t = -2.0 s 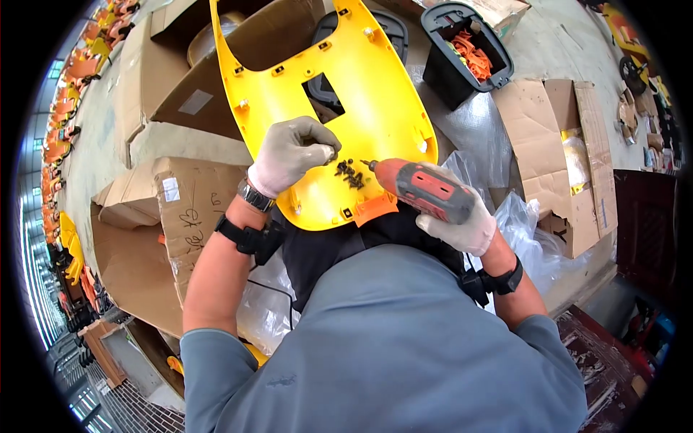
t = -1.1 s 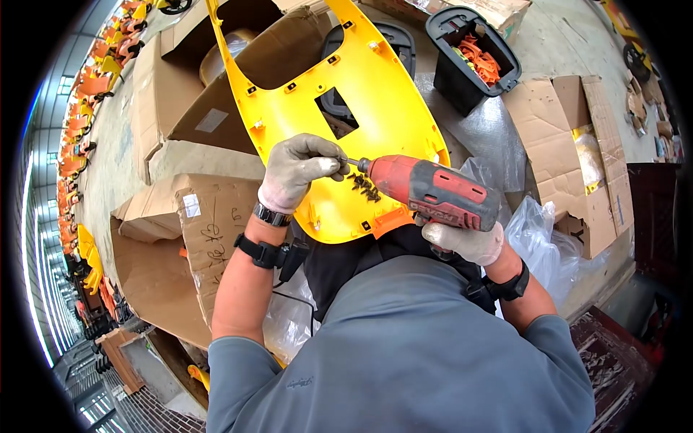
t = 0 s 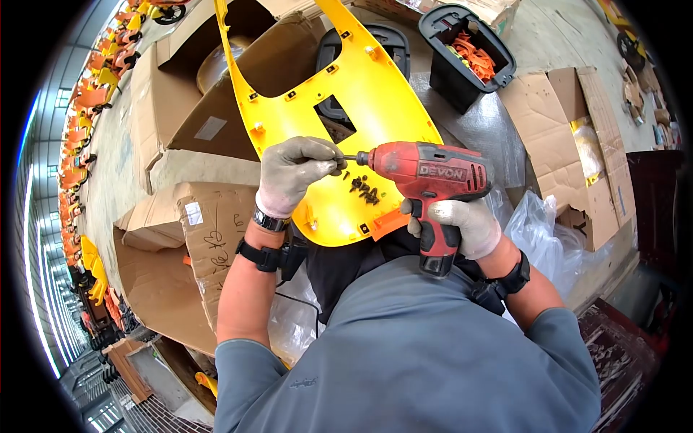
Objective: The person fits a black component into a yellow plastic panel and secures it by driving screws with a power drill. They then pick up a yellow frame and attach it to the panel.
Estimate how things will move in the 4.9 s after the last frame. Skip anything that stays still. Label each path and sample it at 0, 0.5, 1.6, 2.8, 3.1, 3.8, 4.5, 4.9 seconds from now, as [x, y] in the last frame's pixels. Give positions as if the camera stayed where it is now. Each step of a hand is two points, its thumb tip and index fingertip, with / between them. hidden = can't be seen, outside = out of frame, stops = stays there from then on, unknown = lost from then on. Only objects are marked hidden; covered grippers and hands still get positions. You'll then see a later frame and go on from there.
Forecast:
red cordless drill: [431, 176] [435, 175] [438, 197] [437, 199] [434, 200] stops
left hand: [328, 167]/[329, 158] [334, 166]/[337, 151] [354, 213]/[358, 204] [371, 239]/[373, 232] [372, 233]/[375, 227] [375, 230]/[380, 223] [375, 226]/[377, 221] [378, 224]/[377, 218]
right hand: [437, 211]/[414, 181] [440, 208]/[416, 180] [438, 227]/[429, 182] stops

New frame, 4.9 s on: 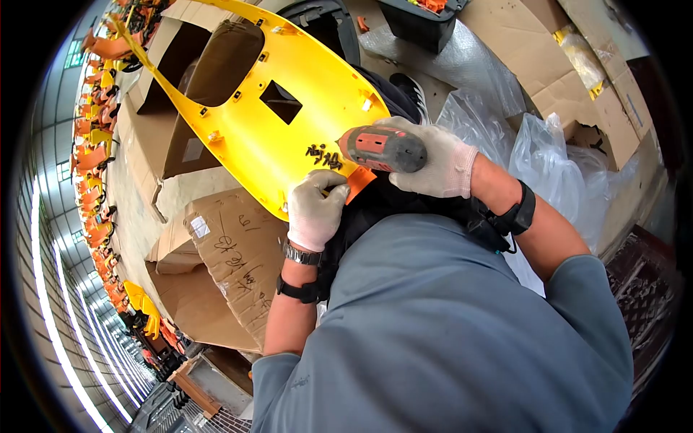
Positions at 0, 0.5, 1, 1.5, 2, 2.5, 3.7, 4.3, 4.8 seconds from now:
yellow plastic panel: [292, 119] [290, 127] [285, 128] [287, 128] [288, 129] [288, 128] [289, 126] [294, 123] [266, 144]
red cordless drill: [382, 148] [384, 150] [401, 199] [396, 203] [394, 202] [392, 202] [370, 236] stops
left hand: [342, 189]/[341, 182] [335, 190]/[340, 183] [329, 194]/[338, 185] [331, 194]/[338, 187] [333, 193]/[339, 186] [332, 194]/[338, 186] [323, 187]/[332, 175] [325, 187]/[334, 175] [253, 199]/[230, 200]
right hand: [397, 173]/[379, 131] [397, 182]/[371, 132] [417, 237]/[384, 175] [413, 239]/[379, 185] [413, 237]/[375, 185] [411, 237]/[375, 187] [403, 240]/[339, 202] [395, 235]/[341, 200] [395, 238]/[343, 199]

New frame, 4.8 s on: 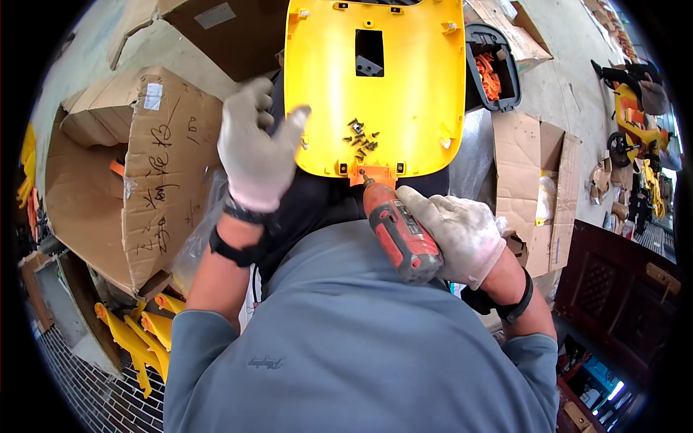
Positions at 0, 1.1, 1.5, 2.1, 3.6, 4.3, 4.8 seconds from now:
yellow plastic panel: [372, 82] [350, 79] [357, 77] [380, 83] [392, 92] [387, 89] [376, 92]
red cordless drill: [402, 231] [390, 222] [420, 211] [438, 197] [436, 197] [441, 193] [475, 221]
left hand: [294, 112]/[268, 90] [292, 106]/[290, 88] [291, 107]/[282, 83] [355, 139]/[363, 130] [387, 176]/[384, 170] [385, 177]/[394, 172] [382, 174]/[391, 170]
right hand: [420, 243]/[407, 186] [396, 239]/[389, 182] [420, 246]/[407, 199] [433, 218]/[448, 164] [431, 218]/[448, 167] [433, 211]/[449, 164] [465, 246]/[477, 192]

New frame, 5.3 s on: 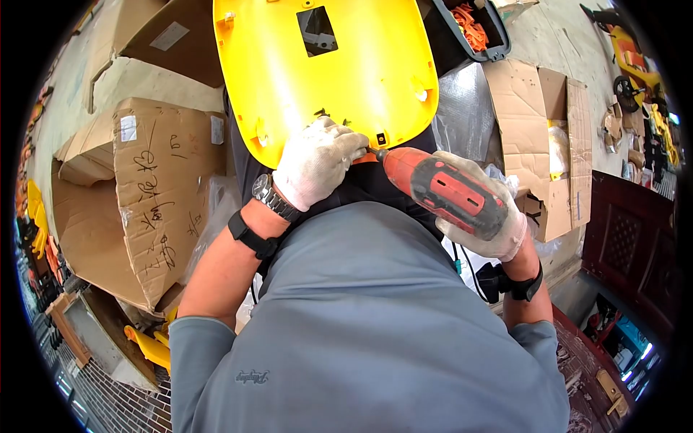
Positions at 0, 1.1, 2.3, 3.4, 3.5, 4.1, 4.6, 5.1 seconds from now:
yellow plastic panel: [324, 65] [323, 63] [329, 57] [321, 51] [321, 51] [321, 51] [317, 47] [313, 48]
red cordless drill: [446, 191] [420, 207] [386, 216] [417, 156] [416, 157] [417, 151] [415, 147] [509, 58]
left hand: [352, 152]/[361, 144] [353, 150]/[359, 142] [339, 137]/[350, 121] [329, 127]/[337, 114] [317, 119]/[327, 104] [219, 66]/[200, 46] [246, 89]/[240, 79] [235, 90]/[239, 72]
right hand: [441, 225]/[439, 156] [422, 230]/[423, 160] [416, 219]/[395, 166] [415, 181]/[423, 126] [416, 180]/[424, 127] [419, 177]/[423, 128] [413, 173]/[417, 123] [505, 87]/[480, 53]

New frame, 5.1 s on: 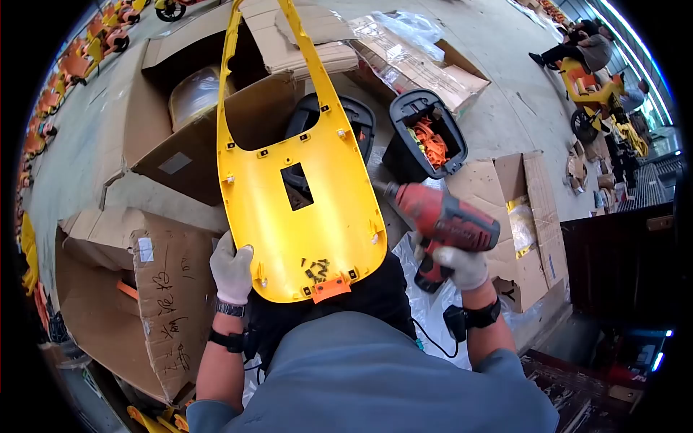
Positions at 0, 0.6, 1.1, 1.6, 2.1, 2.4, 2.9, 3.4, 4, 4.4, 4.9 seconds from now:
yellow plastic panel: [301, 208] [301, 200] [311, 197] [377, 152] [337, 79] [316, 80] [346, 155] [284, 212] [283, 209] [286, 214] [290, 218]
red cordless drill: [446, 220] [431, 143] hidden hidden hidden hidden hidden [421, 165] stops
orange and black light assembly: hidden hidden hidden [123, 280] [155, 261] [144, 259] [141, 292] [70, 301] [204, 224] [273, 199] [291, 208]
left hand: [245, 247]/[245, 229] [243, 247]/[240, 224] [247, 246]/[244, 241] [84, 280]/[86, 282] [164, 258]/[166, 260] [156, 262]/[154, 258] [133, 279]/[135, 285] [68, 310]/[67, 307] [214, 294]/[202, 287] [273, 267]/[273, 263] [234, 260]/[219, 240]
right hand: [439, 255]/[425, 221] [436, 160]/[440, 140] [367, 180]/[357, 167] [389, 185]/[397, 158] [314, 169]/[323, 141] [284, 158]/[292, 133] [338, 204]/[335, 175] [345, 192]/[344, 173] [344, 200]/[344, 176] [348, 211]/[345, 188] [348, 213]/[346, 190]

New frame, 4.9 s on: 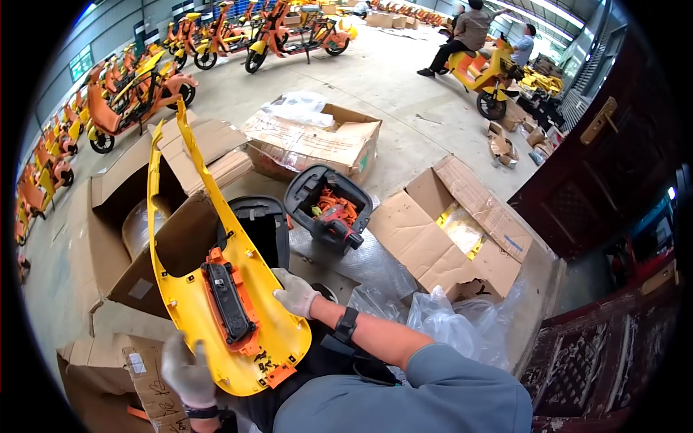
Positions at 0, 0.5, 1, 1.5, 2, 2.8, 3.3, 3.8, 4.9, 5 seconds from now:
yellow plastic panel: [233, 309] [238, 312] [236, 312] [226, 315] [229, 318] [232, 322] [225, 327] [227, 320] stops
orange and black light assembly: [230, 301] [230, 301] [230, 301] [230, 301] [231, 300] [196, 287] [196, 288] [183, 273] [202, 286] [197, 288]
left hand: [197, 348]/[181, 335] [200, 337]/[199, 324] [208, 348]/[201, 331] [206, 347]/[200, 327] [209, 347]/[201, 330] [210, 353]/[199, 334] stops
right hand: [277, 290]/[270, 273] [279, 288]/[271, 272] [238, 291]/[240, 257] [217, 303]/[226, 254] [213, 297]/[214, 248] [187, 265]/[200, 244] [184, 264]/[195, 247] [182, 280]/[159, 240] [184, 265]/[197, 248] [182, 264]/[196, 249]

